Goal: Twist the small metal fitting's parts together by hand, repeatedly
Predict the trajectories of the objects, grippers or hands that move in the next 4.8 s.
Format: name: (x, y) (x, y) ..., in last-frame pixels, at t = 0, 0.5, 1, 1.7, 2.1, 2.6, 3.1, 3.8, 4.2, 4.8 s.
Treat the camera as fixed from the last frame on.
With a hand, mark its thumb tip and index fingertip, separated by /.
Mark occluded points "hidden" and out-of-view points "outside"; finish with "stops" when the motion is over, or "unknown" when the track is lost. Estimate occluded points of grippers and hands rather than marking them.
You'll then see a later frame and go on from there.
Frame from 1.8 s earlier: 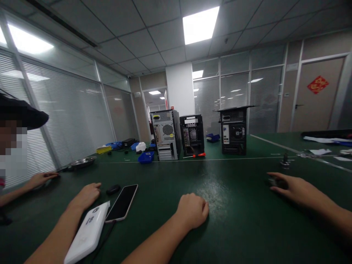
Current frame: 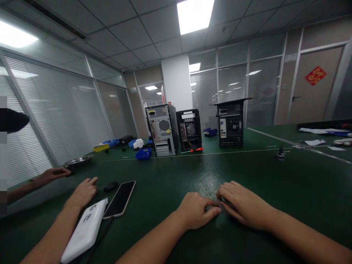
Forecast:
cylindrical metal fitting: (221, 199) (248, 187) (270, 177) (267, 176) (266, 175) (267, 177) (261, 174) (217, 206) (219, 193) (219, 204)
left hand: (220, 210)/(217, 209) (216, 209)/(216, 203) (215, 208)/(215, 202) (216, 208)/(215, 201) (215, 208)/(214, 201) (217, 208)/(216, 201) (216, 209)/(215, 201) (214, 202)/(210, 202) (212, 200)/(210, 199) (216, 206)/(212, 210)
right hand: (223, 203)/(220, 203) (259, 170)/(257, 173) (275, 163)/(274, 158) (270, 170)/(268, 168) (267, 170)/(266, 170) (269, 172)/(266, 169) (262, 179)/(255, 165) (223, 211)/(209, 199) (226, 202)/(214, 187) (219, 209)/(216, 207)

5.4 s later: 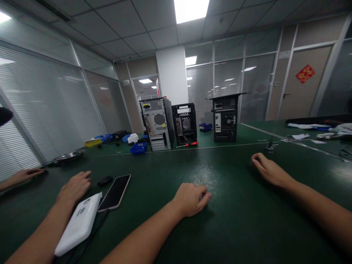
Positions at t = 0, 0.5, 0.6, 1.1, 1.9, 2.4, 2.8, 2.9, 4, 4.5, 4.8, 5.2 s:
cylindrical metal fitting: (240, 177) (258, 166) (263, 168) (263, 168) (264, 166) (245, 164) (210, 191) (210, 191) hidden hidden (264, 167) (264, 166)
right hand: (252, 161)/(251, 162) (257, 157)/(257, 159) (260, 155)/(260, 157) (270, 159)/(269, 158) (265, 163)/(264, 159) (244, 168)/(236, 157) (218, 196)/(203, 187) (218, 195)/(204, 189) (218, 184)/(216, 184) (260, 158)/(258, 163) (272, 153)/(271, 151) (266, 160)/(266, 160)

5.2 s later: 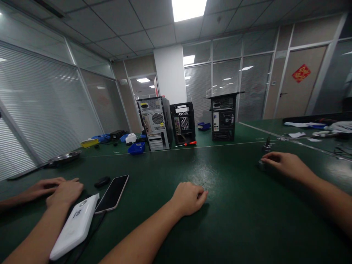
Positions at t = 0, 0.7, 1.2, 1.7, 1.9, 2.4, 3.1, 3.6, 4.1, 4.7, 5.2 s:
cylindrical metal fitting: (262, 165) (261, 165) (264, 165) (260, 162) (245, 164) (212, 192) (216, 180) (213, 185) (212, 193) (220, 179) (234, 174)
left hand: (207, 193)/(199, 200) (207, 193)/(199, 201) (207, 193)/(199, 201) (207, 193)/(199, 201) (207, 193)/(201, 198) (207, 191)/(204, 189) (207, 196)/(206, 192) (204, 196)/(202, 196) (210, 198)/(202, 202) (210, 195)/(203, 197) (207, 193)/(202, 197)
right hand: (264, 159)/(264, 159) (261, 160)/(263, 160) (266, 160)/(264, 158) (259, 166)/(257, 155) (248, 169)/(240, 156) (221, 197)/(203, 184) (222, 189)/(208, 170) (217, 194)/(204, 177) (211, 202)/(205, 194) (217, 183)/(218, 184) (254, 161)/(253, 166)

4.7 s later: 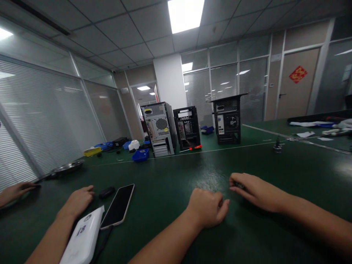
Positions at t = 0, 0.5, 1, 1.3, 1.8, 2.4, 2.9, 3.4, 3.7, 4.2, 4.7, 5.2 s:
cylindrical metal fitting: (237, 185) (250, 178) (262, 172) (267, 169) (271, 172) (269, 171) (268, 171) (270, 173) (269, 173) (271, 174) (267, 171) (255, 173)
right hand: (234, 189)/(235, 190) (268, 163)/(268, 168) (259, 164)/(260, 169) (263, 160)/(262, 159) (270, 164)/(269, 165) (269, 165)/(269, 167) (268, 165)/(267, 167) (267, 165)/(267, 166) (266, 166)/(266, 166) (266, 168)/(269, 169) (265, 167)/(259, 164) (256, 177)/(245, 163)

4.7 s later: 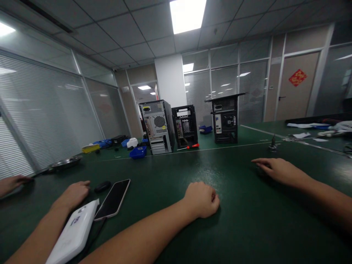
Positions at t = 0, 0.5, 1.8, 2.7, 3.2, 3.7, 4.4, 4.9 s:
cylindrical metal fitting: (260, 168) (248, 170) (221, 191) (260, 166) (268, 168) stops
small gray metal piece: hidden hidden hidden (214, 195) (223, 206) stops
left hand: (217, 198)/(211, 203) (218, 194)/(212, 199) (222, 193)/(216, 198) (221, 194)/(221, 192) (228, 208)/(230, 206) stops
right hand: (258, 164)/(253, 162) (248, 174)/(238, 160) (224, 196)/(220, 193) (260, 158)/(257, 161) (267, 156)/(267, 156) (267, 159)/(266, 160) (265, 160)/(269, 161) (266, 159)/(269, 162)

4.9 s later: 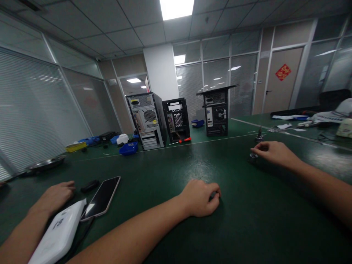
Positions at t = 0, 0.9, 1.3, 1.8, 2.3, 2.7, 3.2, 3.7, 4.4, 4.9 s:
cylindrical metal fitting: (254, 157) (254, 156) (251, 156) (243, 165) (231, 176) (217, 190) (214, 191) (218, 184) hidden hidden
right hand: (252, 150)/(256, 151) (252, 152)/(255, 153) (252, 151)/(252, 151) (241, 159)/(237, 156) (225, 168)/(217, 162) (213, 195)/(205, 191) (213, 196)/(202, 186) (212, 193)/(205, 180) (225, 161)/(223, 163) (244, 148)/(241, 154)

